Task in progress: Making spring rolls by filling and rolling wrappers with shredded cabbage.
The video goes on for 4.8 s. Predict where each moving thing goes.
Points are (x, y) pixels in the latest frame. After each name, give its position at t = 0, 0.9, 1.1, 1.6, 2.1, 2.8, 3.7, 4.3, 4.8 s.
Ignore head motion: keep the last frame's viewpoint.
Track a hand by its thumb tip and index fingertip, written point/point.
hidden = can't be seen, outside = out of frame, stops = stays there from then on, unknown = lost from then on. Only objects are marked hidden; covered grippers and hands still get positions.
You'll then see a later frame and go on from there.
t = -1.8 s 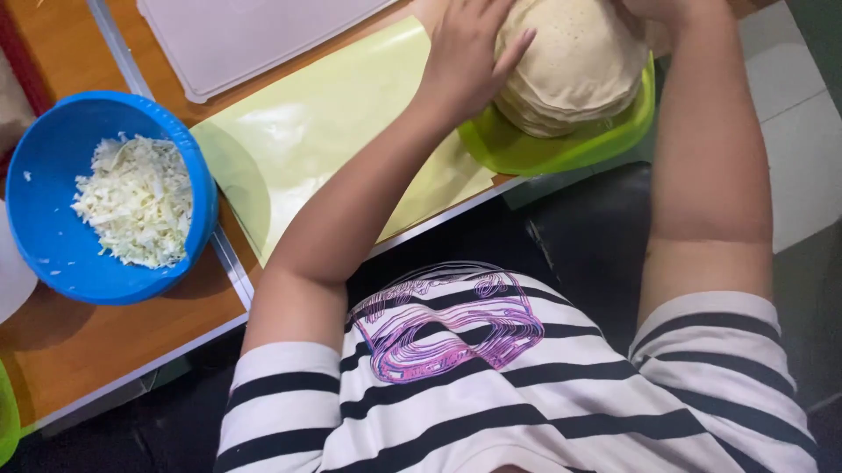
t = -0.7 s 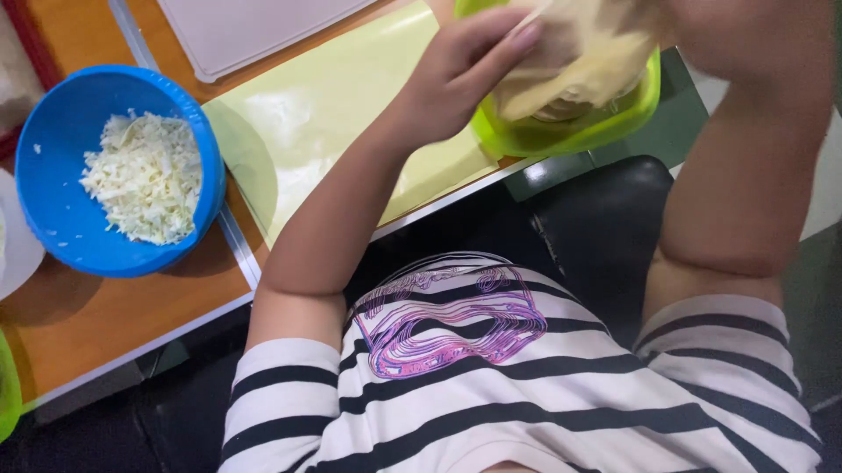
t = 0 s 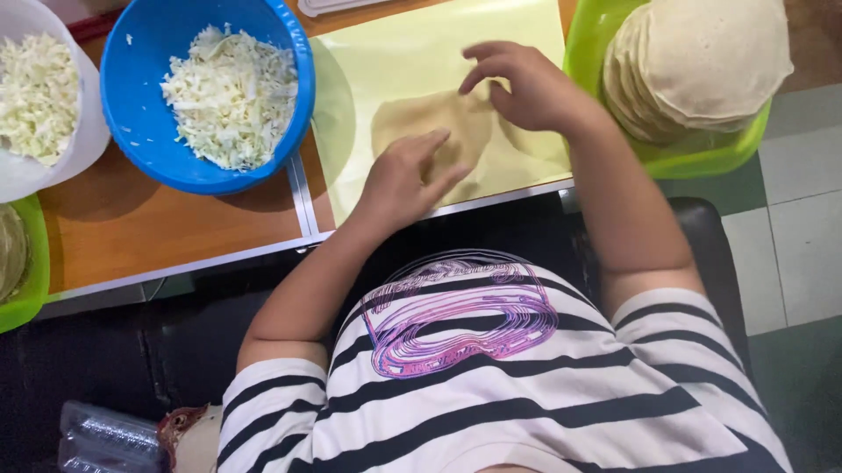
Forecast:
round spring roll wrapper: (434, 129) (442, 135) (459, 150) (439, 113) (434, 117) (434, 104) (432, 88) stops
left hand: (450, 162)/(444, 129) (416, 140)/(392, 112) (415, 154)/(392, 108) (394, 106)/(383, 83) (402, 111)/(397, 99) (376, 91)/(395, 72) (425, 164)/(428, 145) (424, 141)/(425, 131) (410, 142)/(421, 116)
right hand: (488, 90)/(467, 82) (464, 108)/(468, 84) (480, 110)/(468, 74) (461, 61)/(462, 33) (461, 98)/(464, 89) (464, 76)/(446, 54) (467, 133)/(465, 124) (453, 157)/(449, 115) (457, 120)/(454, 108)

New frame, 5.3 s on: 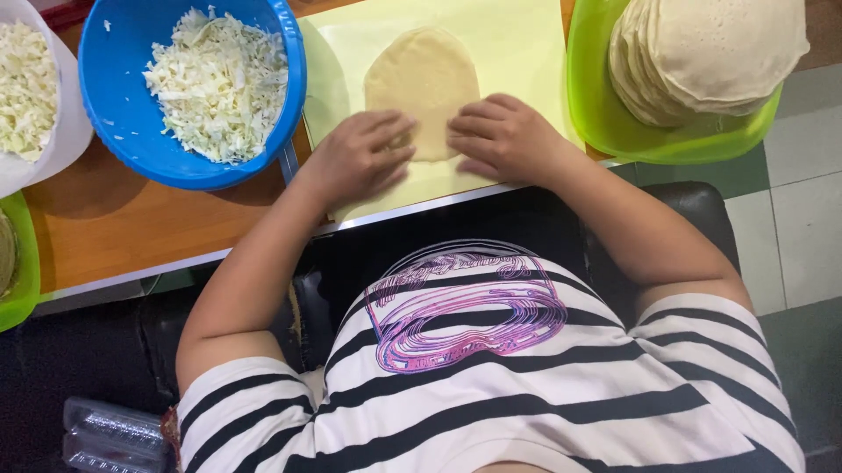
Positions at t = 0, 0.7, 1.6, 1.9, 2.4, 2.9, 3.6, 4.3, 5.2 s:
round spring roll wrapper: (422, 92) (428, 95) (430, 95) (431, 91) (428, 113) (439, 91) (436, 88) (433, 78) (429, 77)
left hand: (403, 168)/(408, 146) (389, 78)/(381, 63) (390, 72)/(409, 42) (382, 91)/(408, 48) (361, 108)/(400, 59) (380, 104)/(417, 41) (386, 78)/(410, 33) (400, 108)/(409, 98) (428, 151)/(424, 140)
right hand: (457, 162)/(453, 138) (438, 64)/(457, 32) (454, 65)/(447, 57) (458, 75)/(440, 58) (470, 102)/(453, 61) (467, 80)/(450, 43) (465, 58)/(453, 34) (480, 91)/(472, 69) (483, 73)/(491, 49)

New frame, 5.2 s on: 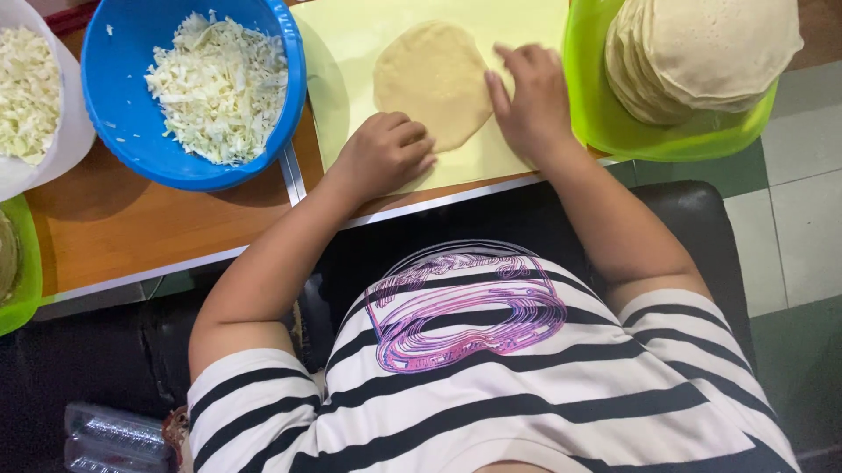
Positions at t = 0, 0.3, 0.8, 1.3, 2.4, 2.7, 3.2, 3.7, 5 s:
left hand: (431, 158)/(427, 147) (436, 135)/(433, 118) (468, 136)/(462, 66) (478, 159)/(466, 129) (444, 169)/(444, 128) (415, 157)/(418, 123) (412, 147)/(408, 108) (412, 148)/(410, 100) (407, 130)/(408, 121)
right hand: (486, 80)/(493, 57) (470, 67)/(480, 53) (474, 57)/(481, 34) (484, 118)/(482, 102) (493, 131)/(472, 121) (429, 80)/(404, 66) (219, 115)/(204, 122) (207, 124)/(212, 124) (469, 111)/(459, 96)

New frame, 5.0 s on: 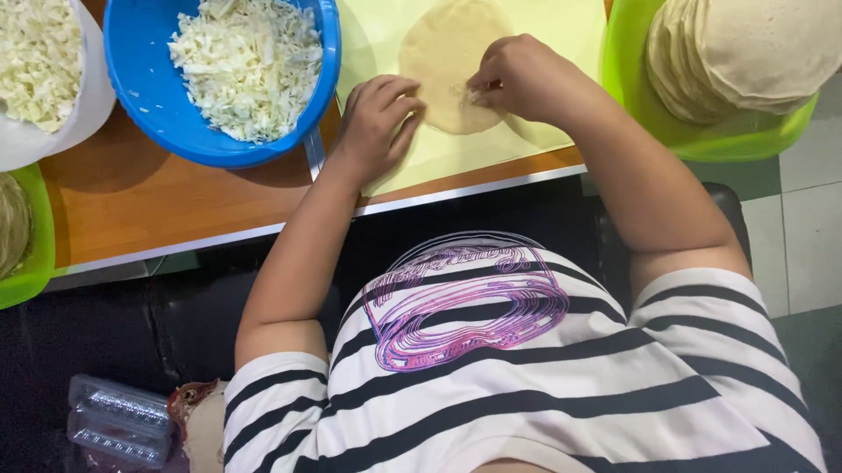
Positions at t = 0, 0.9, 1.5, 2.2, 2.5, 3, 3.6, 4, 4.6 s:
pinch of shredded cabbage: hidden hidden hidden hidden hidden (219, 27) (476, 86) stops
left hand: (417, 118)/(419, 108) (418, 121)/(419, 109) (418, 124)/(422, 108) (426, 125)/(425, 85) (426, 130)/(425, 89) (417, 125)/(422, 98) (413, 118)/(414, 107) stops
right hand: (484, 99)/(474, 83) (477, 100)/(469, 86) (395, 60)/(386, 43) (213, 99)/(215, 97) (212, 78)/(200, 80) (234, 26)/(230, 21) (474, 79)/(468, 65) (476, 83)/(471, 68) (447, 32)/(444, 17)

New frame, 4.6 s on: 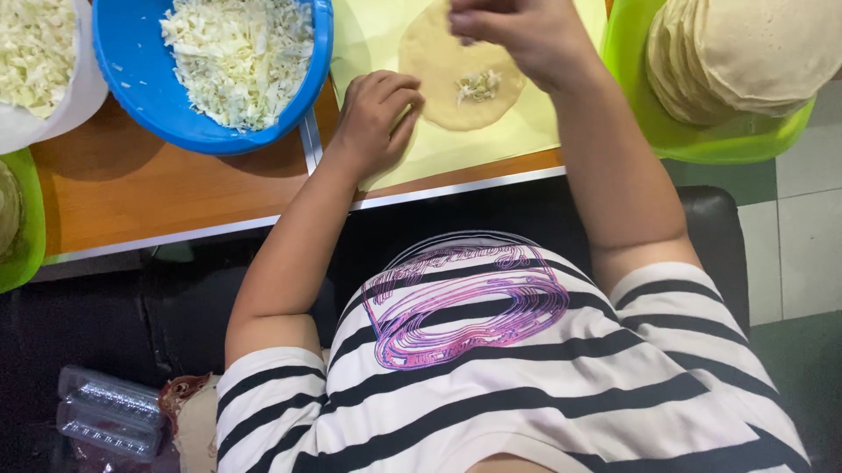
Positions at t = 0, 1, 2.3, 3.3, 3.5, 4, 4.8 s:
round spring roll wrapper: (459, 63) (459, 63) (459, 63) (459, 63) (472, 53) (475, 50) (467, 51)
left hand: (415, 113)/(417, 103) (419, 109)/(425, 95) (465, 101)/(476, 52) (458, 94)/(470, 59) (442, 96)/(470, 59) (443, 102)/(483, 65) (459, 88)/(469, 23)

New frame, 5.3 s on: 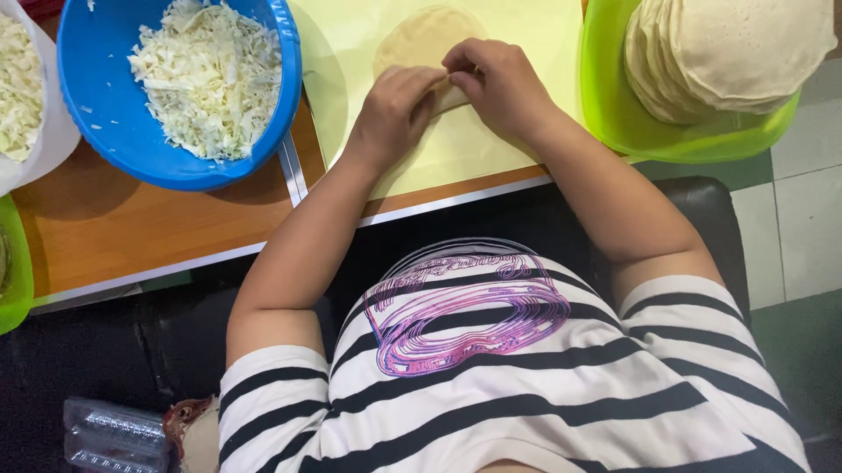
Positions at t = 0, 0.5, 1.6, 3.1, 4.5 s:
round spring roll wrapper: (430, 60) (438, 63) (435, 63) (439, 67) (440, 85)
left hand: (432, 96)/(442, 66) (432, 99)/(443, 81) (409, 102)/(384, 41) (421, 129)/(417, 75) (463, 51)/(446, 10)
right hand: (453, 76)/(452, 62) (469, 87)/(458, 79) (506, 100)/(484, 87) (515, 100)/(490, 80) (459, 109)/(458, 85)

